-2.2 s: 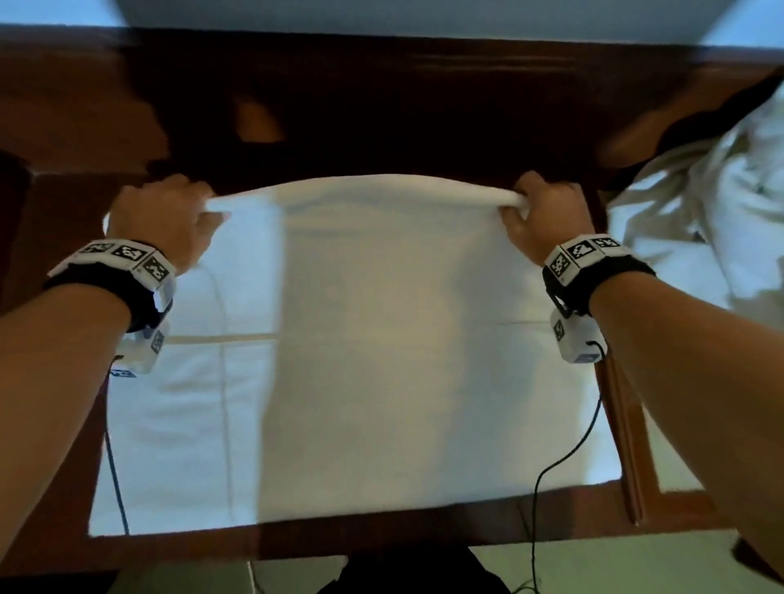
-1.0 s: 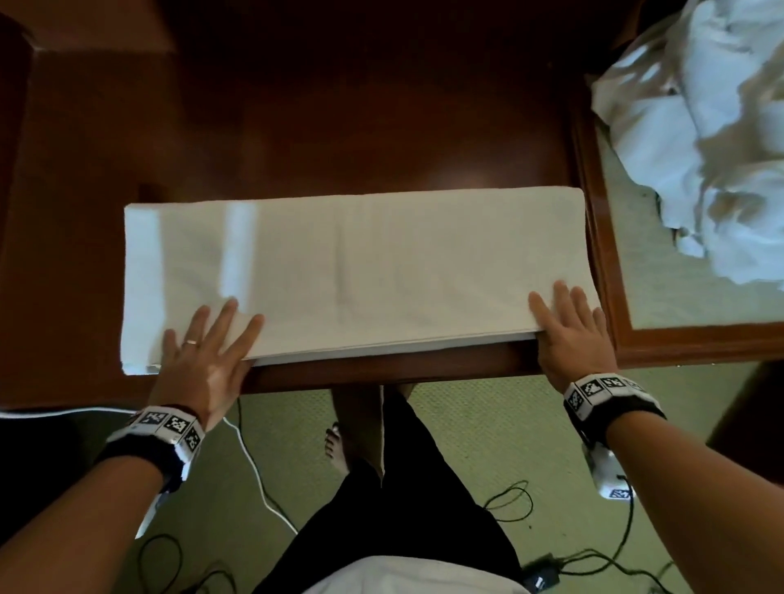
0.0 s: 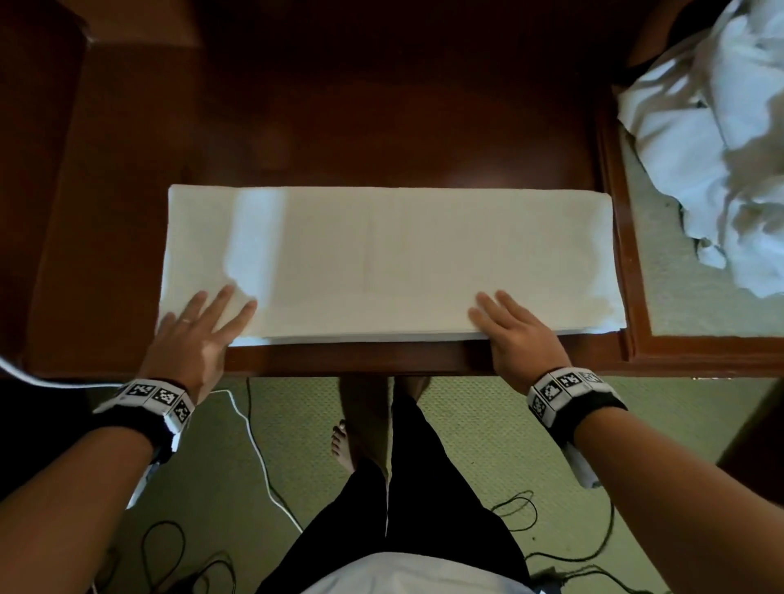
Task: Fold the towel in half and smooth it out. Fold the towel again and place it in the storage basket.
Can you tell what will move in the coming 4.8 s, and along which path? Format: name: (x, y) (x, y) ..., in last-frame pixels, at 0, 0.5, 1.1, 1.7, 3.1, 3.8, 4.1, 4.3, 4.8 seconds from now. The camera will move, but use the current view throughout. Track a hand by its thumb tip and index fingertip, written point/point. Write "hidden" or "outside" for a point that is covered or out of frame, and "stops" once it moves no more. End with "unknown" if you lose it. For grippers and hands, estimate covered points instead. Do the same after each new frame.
white hotel towel with gold lettering: (390, 265) (389, 267) (373, 268) (335, 264) (476, 216) (472, 220) (476, 213) (474, 219) (468, 223)
left hand: (207, 354)/(249, 303) (250, 319)/(238, 276) (334, 293)/(315, 252) (297, 286)/(281, 239) (371, 287)/(396, 256) (376, 297)/(376, 268) (425, 254)/(434, 210) (400, 229)/(398, 185) (461, 177)/(467, 134)
right hand: (497, 338)/(475, 317) (421, 324)/(423, 283) (456, 294)/(469, 252) (546, 286)/(563, 283) (498, 314)/(489, 294) (472, 338)/(489, 332) (460, 267)/(481, 241) (495, 277)/(526, 255) (522, 199)/(549, 176)

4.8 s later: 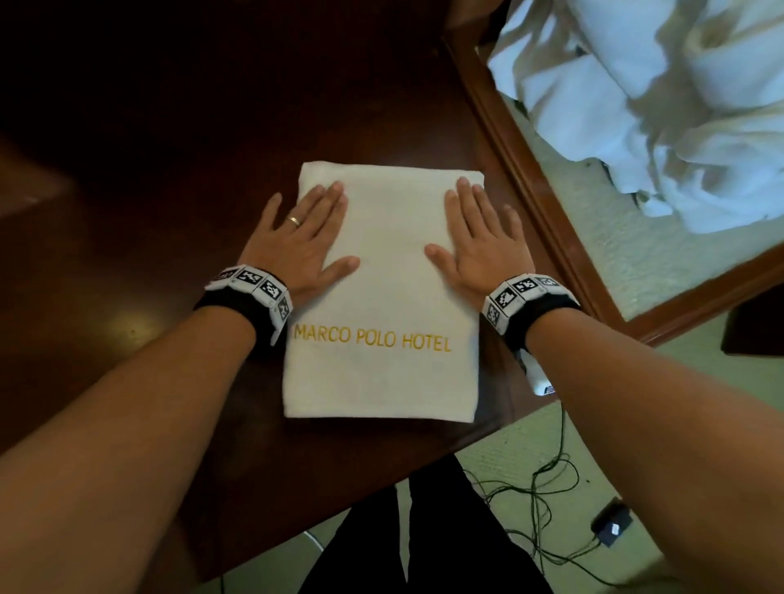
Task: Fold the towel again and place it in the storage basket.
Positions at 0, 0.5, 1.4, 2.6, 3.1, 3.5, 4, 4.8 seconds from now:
white hotel towel with gold lettering: (386, 294) (387, 296) (492, 294) outside outside outside outside outside
left hand: (354, 255)/(339, 197) (313, 335)/(276, 297) (458, 338)/(399, 285) outside outside outside outside outside
right hand: (432, 244)/(451, 198) (454, 335)/(490, 302) (589, 313)/(617, 291) outside outside outside outside outside

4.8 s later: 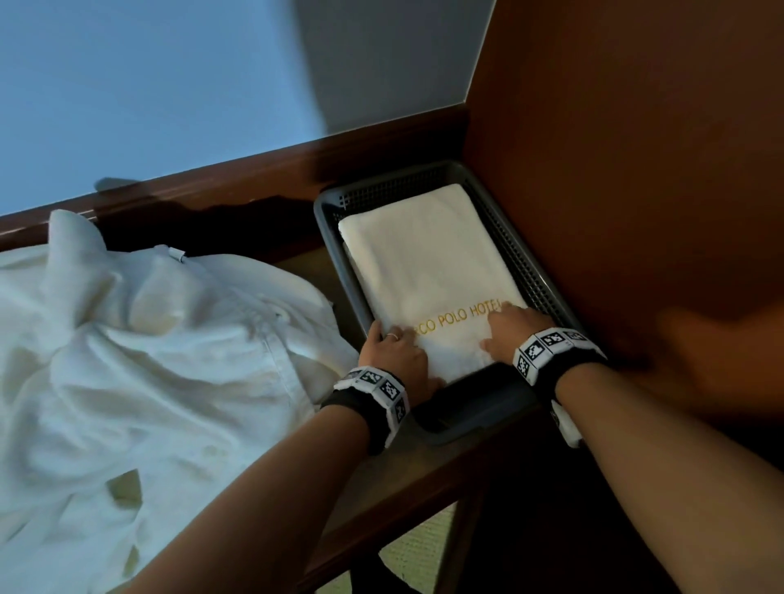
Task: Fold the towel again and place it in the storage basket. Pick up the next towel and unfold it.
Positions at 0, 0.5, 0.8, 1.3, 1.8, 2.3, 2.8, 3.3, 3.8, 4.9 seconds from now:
white hotel towel with gold lettering: (432, 279) (369, 292) stops
left hand: (441, 379)/(412, 354) (251, 350)/(248, 358) outside outside outside unknown
right hand: (487, 342)/(501, 332) (362, 317)/(377, 324) (21, 444)/(49, 452) outside unknown

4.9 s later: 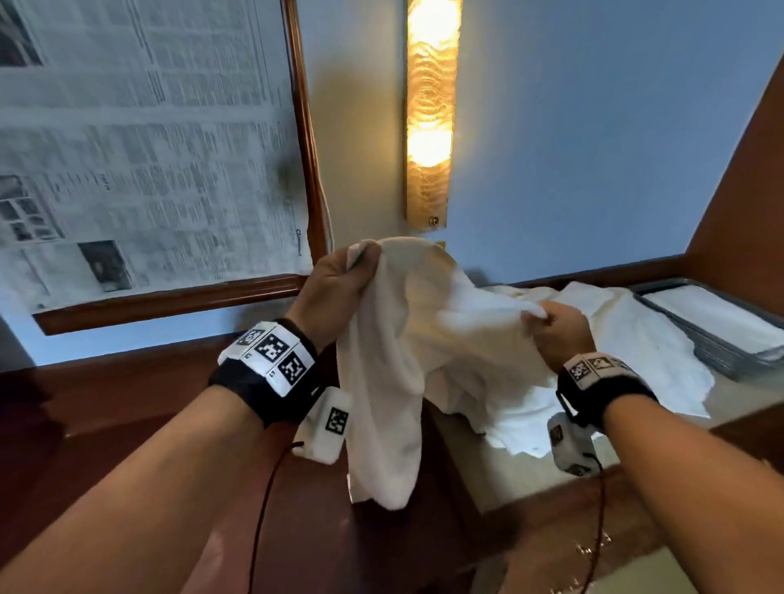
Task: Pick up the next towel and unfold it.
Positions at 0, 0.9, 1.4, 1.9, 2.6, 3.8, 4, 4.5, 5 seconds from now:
white hotel towel with gold lettering: (416, 343) (500, 421) (499, 470) outside outside outside outside outside outside
left hand: (376, 245)/(395, 259) (470, 256)/(503, 285) (465, 309)/(498, 336) (277, 335)/(309, 373) (201, 448)/(216, 494) outside outside (10, 331)/outside outside/(117, 404)
right hand: (527, 311)/(528, 326) (613, 396)/(618, 416) (508, 318)/(511, 327) (463, 488)/(468, 497) (316, 554)/(307, 557) (51, 315)/(29, 311) outside outside (32, 398)/(88, 402)

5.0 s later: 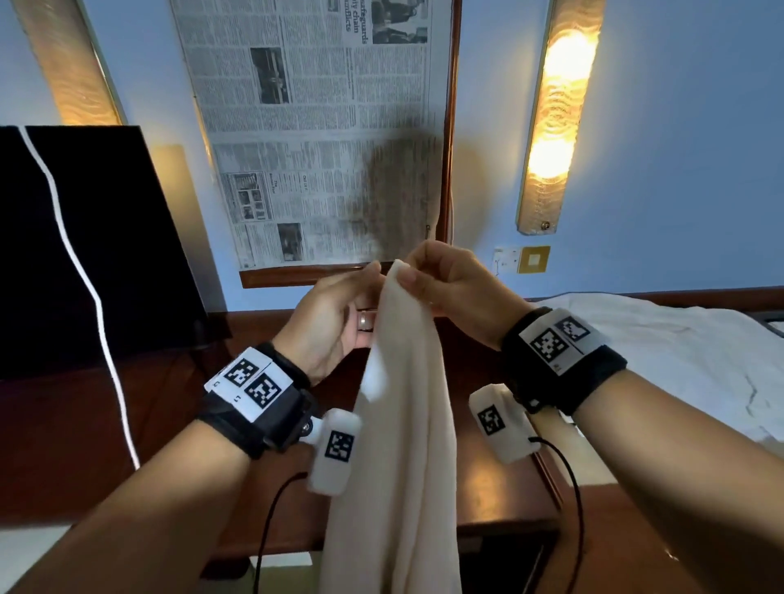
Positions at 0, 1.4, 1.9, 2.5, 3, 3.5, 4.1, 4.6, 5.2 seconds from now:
white hotel towel with gold lettering: (398, 447) (459, 480) (450, 463) (408, 469) (384, 490) (461, 470) (530, 463) (490, 485) (459, 441)
left hand: (386, 273)/(404, 290) (464, 337)/(452, 352) (439, 311)/(425, 333) (349, 286)/(340, 301) (433, 367)/(428, 379) (437, 368)/(427, 378) (470, 413)/(459, 425) (465, 381)/(458, 388) (340, 471)/(337, 487)
right hand: (396, 269)/(408, 280) (463, 369)/(458, 366) (448, 360)/(454, 374) (598, 566)/(593, 570) (433, 378)/(433, 368) (450, 307)/(442, 314) (537, 319)/(530, 323) (486, 388)/(492, 397) (512, 300)/(504, 302)

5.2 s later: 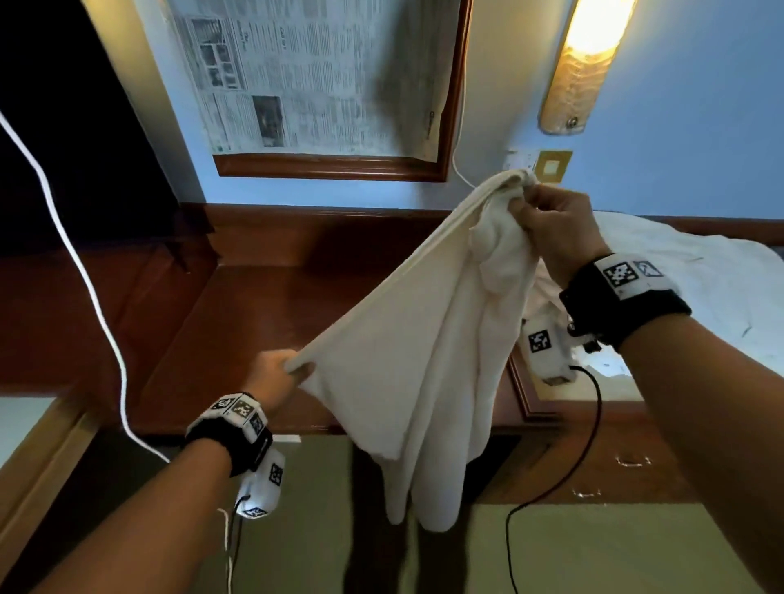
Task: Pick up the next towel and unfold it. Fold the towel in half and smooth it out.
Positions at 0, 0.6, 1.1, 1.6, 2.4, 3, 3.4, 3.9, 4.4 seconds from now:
white hotel towel with gold lettering: (429, 349) (348, 423) (350, 401) (356, 337) (364, 342) (358, 335) (356, 330) (355, 321) (353, 333)
left hand: (308, 368)/(303, 382) (192, 334)/(190, 350) (134, 314)/(164, 325) (181, 251)/(192, 251) (309, 344)/(296, 321) (312, 338)/(302, 315) (317, 356)/(303, 334) (314, 359)/(301, 336) (305, 433)/(298, 386)
right hand: (511, 198)/(499, 199) (543, 375)/(542, 375) (570, 351)/(570, 338) (529, 281)/(529, 261) (432, 340)/(441, 322) (420, 339)/(432, 322) (419, 357)/(431, 339) (427, 356)/(442, 338) (422, 440)/(425, 387)

